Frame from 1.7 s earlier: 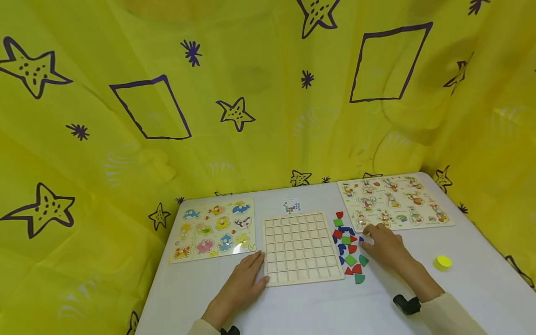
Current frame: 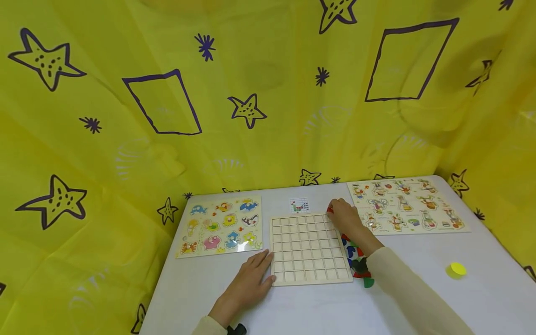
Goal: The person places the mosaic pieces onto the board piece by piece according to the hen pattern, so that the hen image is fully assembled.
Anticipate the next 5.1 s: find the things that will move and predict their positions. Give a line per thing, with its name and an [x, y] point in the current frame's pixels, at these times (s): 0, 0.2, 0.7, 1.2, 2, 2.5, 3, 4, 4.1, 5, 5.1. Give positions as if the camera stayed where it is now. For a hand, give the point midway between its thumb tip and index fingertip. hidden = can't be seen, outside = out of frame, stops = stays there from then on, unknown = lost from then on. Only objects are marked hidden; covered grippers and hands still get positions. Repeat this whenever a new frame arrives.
red quarter-circle mosaic piece: [330, 210] [318, 213] [313, 213] [308, 220] [299, 222] [288, 226] stops
right hand: [332, 213] [320, 215] [315, 215] [312, 225] [301, 223] [290, 229] [289, 231] [292, 231] [296, 232] [369, 243] [367, 243]

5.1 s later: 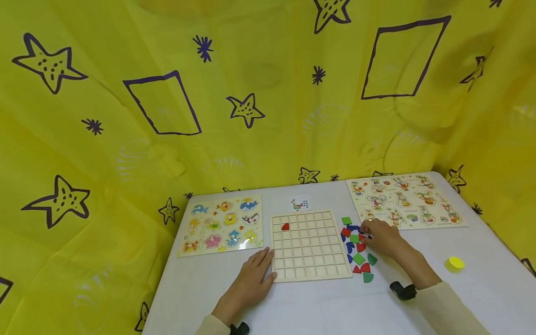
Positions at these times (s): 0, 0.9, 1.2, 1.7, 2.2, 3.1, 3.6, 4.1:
red triangle mosaic piece: [362, 238] [363, 239] [363, 238] [359, 229] [315, 229] [277, 235] stops
right hand: [366, 239] [368, 242] [368, 242] [362, 234] [319, 232] [281, 238] stops

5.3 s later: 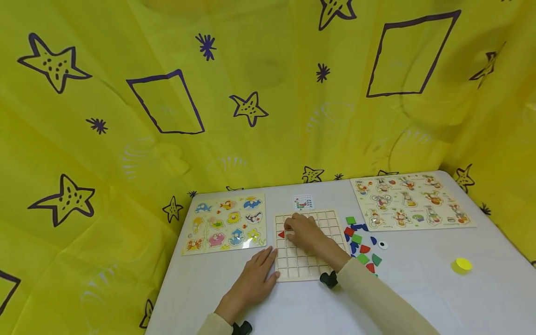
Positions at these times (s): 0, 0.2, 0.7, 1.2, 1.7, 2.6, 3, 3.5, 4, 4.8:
white mosaic piece with black eye dot: [383, 244] [383, 244] [383, 244] [383, 244] [383, 244] [383, 244] [383, 241] [375, 232] [337, 222] [293, 232]
right hand: [290, 234] [305, 226] [354, 221] [349, 220] [347, 220] [389, 245] [388, 244] [379, 235] [340, 225] [296, 234]

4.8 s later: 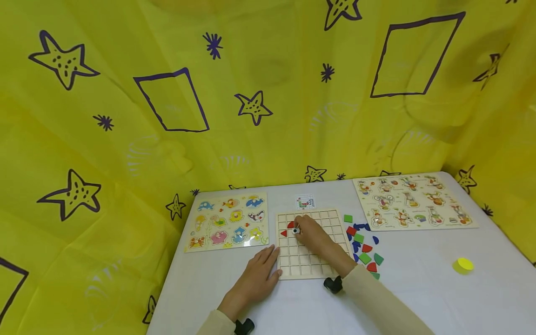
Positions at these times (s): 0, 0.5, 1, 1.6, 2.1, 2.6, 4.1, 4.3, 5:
green square mosaic piece: [348, 219] [348, 219] [348, 219] [348, 217] [348, 216] [347, 217] [293, 241] stops
right hand: [299, 233] [295, 236] [296, 235] [334, 216] [351, 218] [351, 218] [296, 245] [296, 245] [325, 237]

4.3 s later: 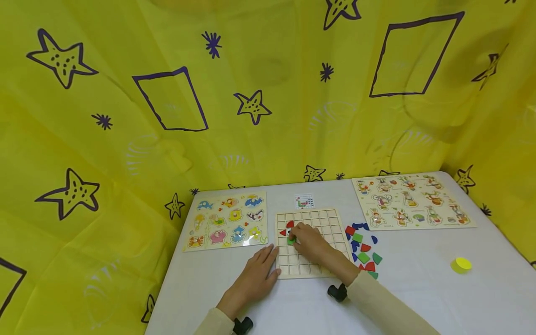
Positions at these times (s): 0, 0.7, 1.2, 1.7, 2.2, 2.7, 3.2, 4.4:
green square mosaic piece: [358, 237] [358, 237] [358, 238] [358, 235] [358, 235] [344, 231] [306, 245] [292, 249]
right hand: [295, 245] [324, 237] [360, 240] [363, 238] [362, 237] [346, 233] [308, 246] [296, 254]

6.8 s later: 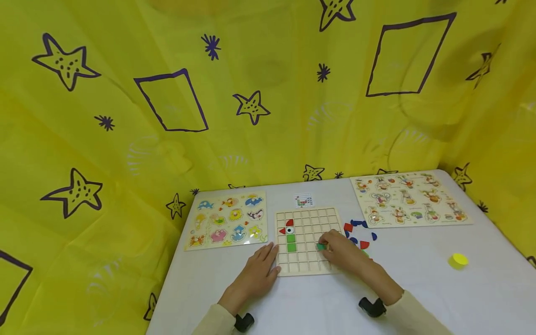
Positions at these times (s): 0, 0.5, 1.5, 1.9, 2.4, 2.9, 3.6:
dark green quarter-circle mosaic piece: [322, 247] [294, 257] stops
right hand: [324, 250] [296, 262] [296, 258] [297, 259] [326, 256] [368, 257] [363, 254]

